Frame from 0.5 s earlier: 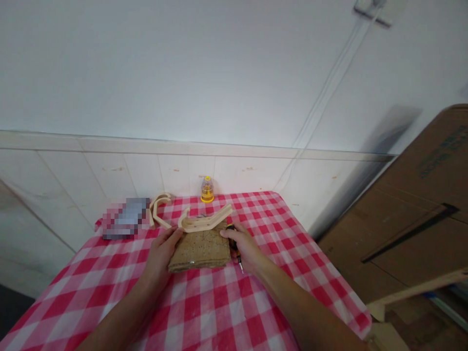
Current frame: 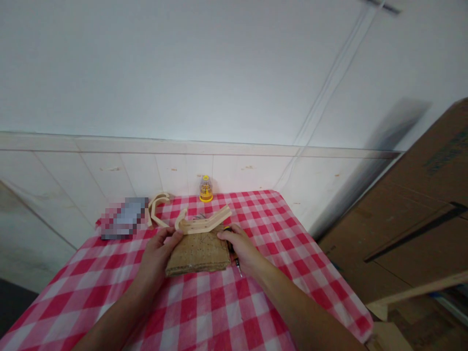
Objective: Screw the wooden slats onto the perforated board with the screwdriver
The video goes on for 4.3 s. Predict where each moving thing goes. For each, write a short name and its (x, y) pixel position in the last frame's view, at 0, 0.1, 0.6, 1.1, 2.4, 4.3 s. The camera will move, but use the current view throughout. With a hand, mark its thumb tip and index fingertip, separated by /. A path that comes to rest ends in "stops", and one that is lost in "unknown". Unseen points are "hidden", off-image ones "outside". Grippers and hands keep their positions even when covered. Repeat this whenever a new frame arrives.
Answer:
perforated board with two attached slats: (199, 248) (202, 250) (214, 279) (211, 271) stops
yellow and black screwdriver: (234, 253) (236, 250) (240, 249) (269, 249) (233, 219) (230, 217)
curved wooden slat: (154, 212) (154, 212) (154, 212) (154, 212) (153, 208) (212, 267)
left hand: (183, 229)/(182, 233) (189, 232)/(185, 235) (188, 266)/(190, 257) (165, 266)/(166, 256) (172, 222)/(170, 222) (186, 285)/(196, 278)
right hand: (218, 233)/(221, 233) (219, 237)/(221, 235) (230, 259)/(218, 244) (255, 242)/(257, 246) (233, 222)/(227, 216) (246, 266)/(246, 241)

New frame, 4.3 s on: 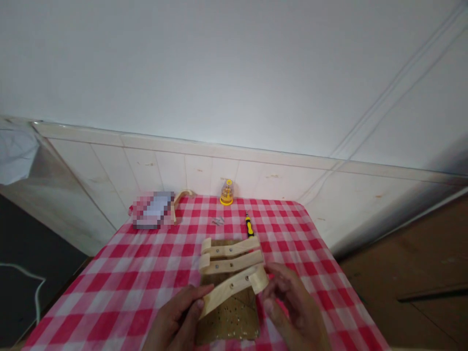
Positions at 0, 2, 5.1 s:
perforated board with two attached slats: (229, 288) (229, 288) (224, 310)
curved wooden slat: (233, 287) hidden (228, 300)

